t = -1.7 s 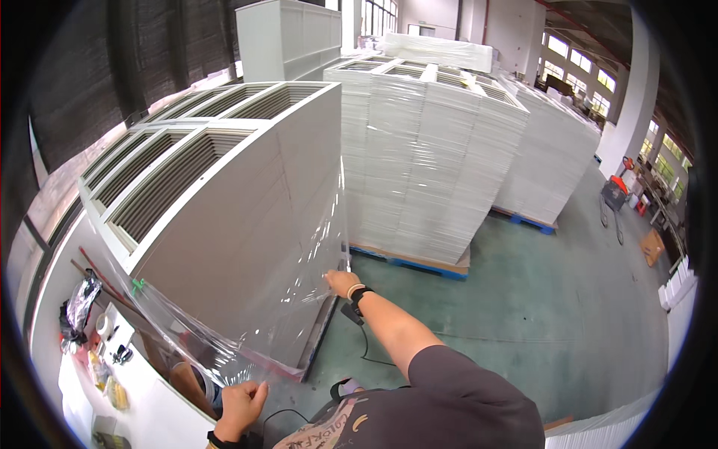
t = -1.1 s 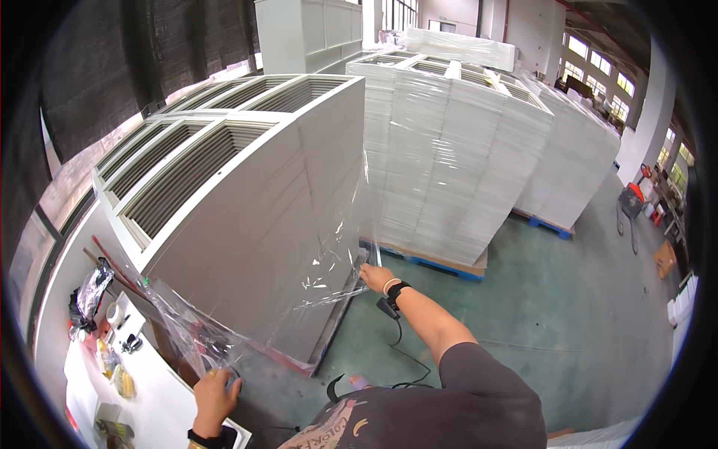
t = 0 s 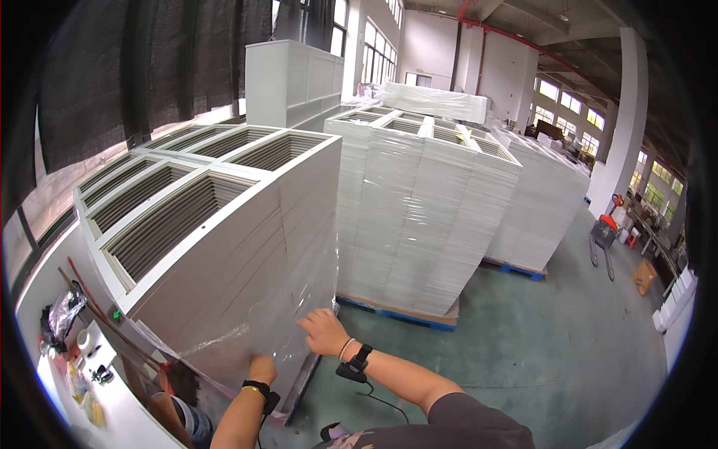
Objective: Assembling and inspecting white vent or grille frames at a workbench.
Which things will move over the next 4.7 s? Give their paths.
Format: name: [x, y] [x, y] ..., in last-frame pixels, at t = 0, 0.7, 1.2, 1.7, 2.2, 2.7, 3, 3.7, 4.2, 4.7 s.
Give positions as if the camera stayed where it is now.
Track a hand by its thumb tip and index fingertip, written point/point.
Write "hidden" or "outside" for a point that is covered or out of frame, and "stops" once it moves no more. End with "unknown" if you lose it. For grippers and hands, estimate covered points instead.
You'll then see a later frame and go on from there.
clear plastic stretch wrap: [258, 337] [262, 349] [254, 370] [272, 369] [269, 375] [241, 396] [277, 381] [294, 388] [356, 324] [376, 274]
left hand: [272, 367]/[269, 365] [284, 374]/[282, 379] [263, 423]/[260, 415] [288, 371]/[283, 362] [291, 385]/[290, 388] [282, 434]/[281, 421] [297, 385]/[290, 368] [307, 405]/[307, 410] [315, 424]/[317, 411] [321, 424]/[305, 413]
right hand: [310, 333]/[304, 327] [286, 362]/[285, 358] [286, 353]/[282, 347] [298, 363]/[299, 363] [293, 366]/[288, 364] [308, 367]/[302, 361] [310, 363]/[313, 365] [308, 367]/[302, 365] [355, 369]/[358, 370] [410, 311]/[406, 305]

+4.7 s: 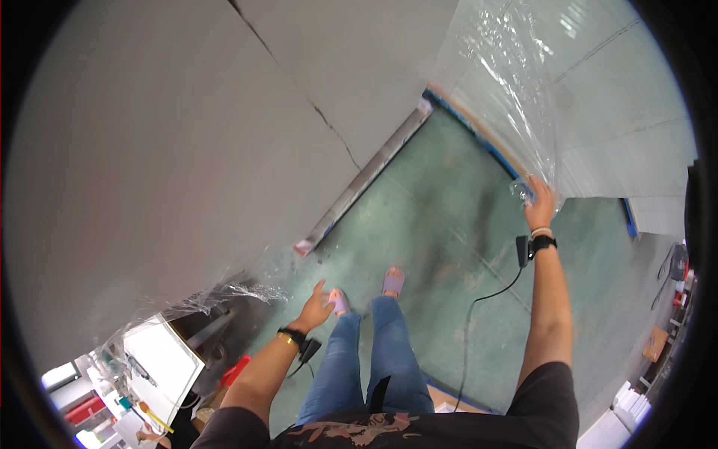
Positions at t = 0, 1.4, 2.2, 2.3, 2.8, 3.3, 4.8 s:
clear plastic stretch wrap: [518, 107] [190, 185] [182, 96] [155, 98] [175, 143] [135, 143] [135, 143]
left hand: [337, 303]/[326, 278] [133, 310]/[134, 308] [104, 159]/[106, 159] [85, 155]/[89, 152] [78, 235]/[88, 234] unknown
right hand: [537, 198]/[536, 185] [427, 249]/[424, 229] [276, 351]/[268, 323] [194, 410]/[169, 384] unknown

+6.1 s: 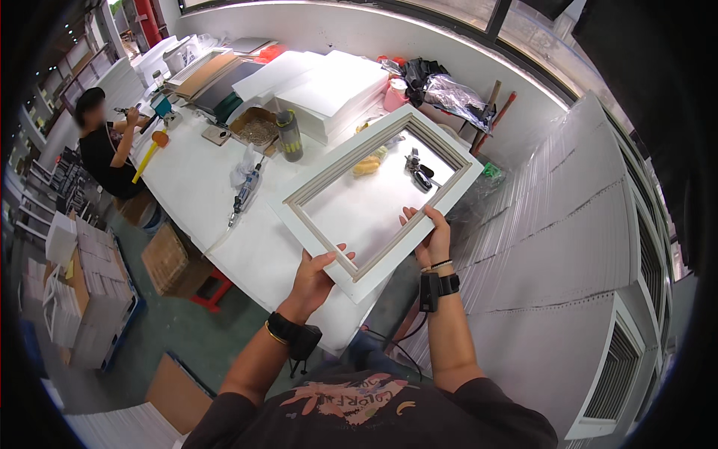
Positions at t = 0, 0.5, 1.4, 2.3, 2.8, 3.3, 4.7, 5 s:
bunch of white frames: [379, 196] [383, 139] [371, 142] [371, 145] [372, 144] [367, 146] stops
bunch of white frames: [611, 370] [611, 370] [611, 370] [611, 370] [611, 370] [611, 370] [617, 387] [613, 395]
left hand: [330, 252]/[332, 238] [352, 177]/[355, 178] [344, 176]/[342, 179] [349, 183]/[349, 186] [353, 180]/[349, 185] [349, 206]/[372, 208] [579, 382]/[565, 385] [596, 375]/[591, 369]
right hand: [426, 206]/[421, 205] [415, 147]/[411, 149] [397, 146]/[394, 149] [381, 179]/[391, 177] [379, 179]/[388, 180] [347, 222]/[353, 205] [570, 430]/[589, 407] [563, 437]/[588, 418]

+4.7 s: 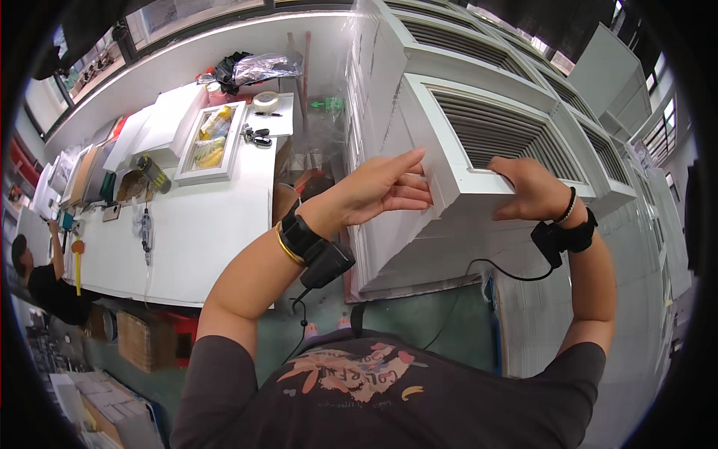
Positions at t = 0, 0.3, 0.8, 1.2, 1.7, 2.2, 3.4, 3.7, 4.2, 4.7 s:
bunch of white frames: [503, 137] [504, 144] [503, 156] [477, 159] [230, 172] [195, 174] [206, 136] [208, 137] [203, 132] [203, 132]
left hand: [420, 152]/[430, 174] [445, 138]/[451, 146] [461, 170]/[452, 178] [403, 213]/[392, 190] [192, 284]/[207, 245] [188, 251]/[194, 239] [202, 160]/[205, 161] [198, 167]/[196, 185] [221, 185]/[231, 188] [302, 199]/[315, 203]
right hand: [500, 212]/[493, 177] [500, 224]/[500, 183] [577, 223]/[544, 213] [563, 238]/[546, 214] [370, 209]/[344, 174] [248, 149]/[240, 164] [234, 119]/[241, 130] [234, 126]/[250, 126] [227, 183]/[232, 167] [362, 216]/[374, 151]

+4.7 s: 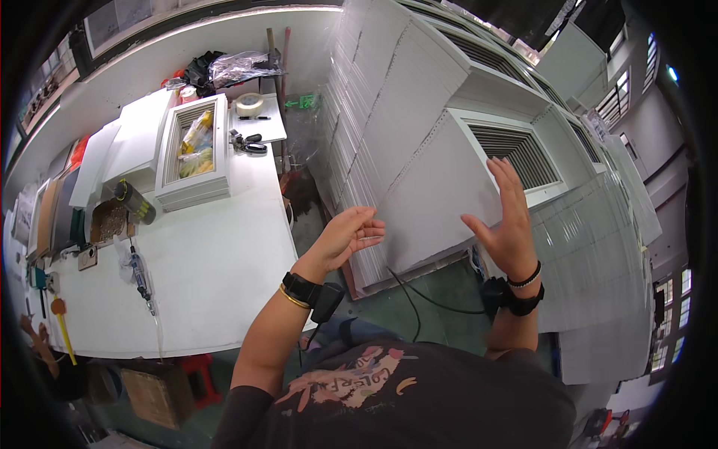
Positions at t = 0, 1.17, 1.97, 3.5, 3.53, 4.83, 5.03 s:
bunch of white frames: [510, 155] [510, 162] [511, 170] [272, 159] [264, 159] [185, 144] [188, 139]
left hand: [367, 211]/[374, 213] [462, 192]/[456, 202] [476, 159]/[464, 176] [247, 295]/[241, 263] [240, 292]/[232, 263] [175, 170]/[172, 180] [170, 188]/[170, 202]
right hand: [465, 223]/[483, 169] [513, 220]/[507, 201] [536, 227]/[524, 228] [364, 191]/[348, 163] [347, 183]/[332, 160] [218, 113]/[223, 121] [222, 146]/[237, 145]

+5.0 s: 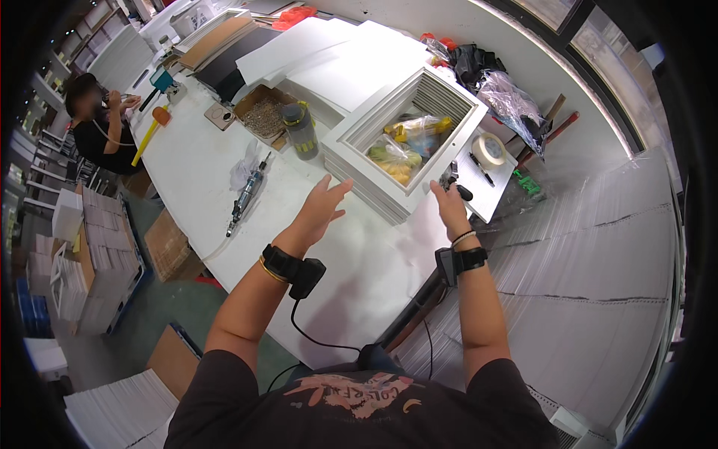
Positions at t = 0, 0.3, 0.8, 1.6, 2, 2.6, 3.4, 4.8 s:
bunch of white frames: [550, 443] [550, 443] [550, 443] outside outside outside [507, 436] [404, 121]
left hand: [344, 180]/[334, 179] [337, 250]/[346, 248] [367, 328]/[383, 327] [440, 438]/[442, 440] [477, 435]/[475, 429] outside/[489, 434] [382, 441]/[410, 392] [355, 144]/[352, 169]

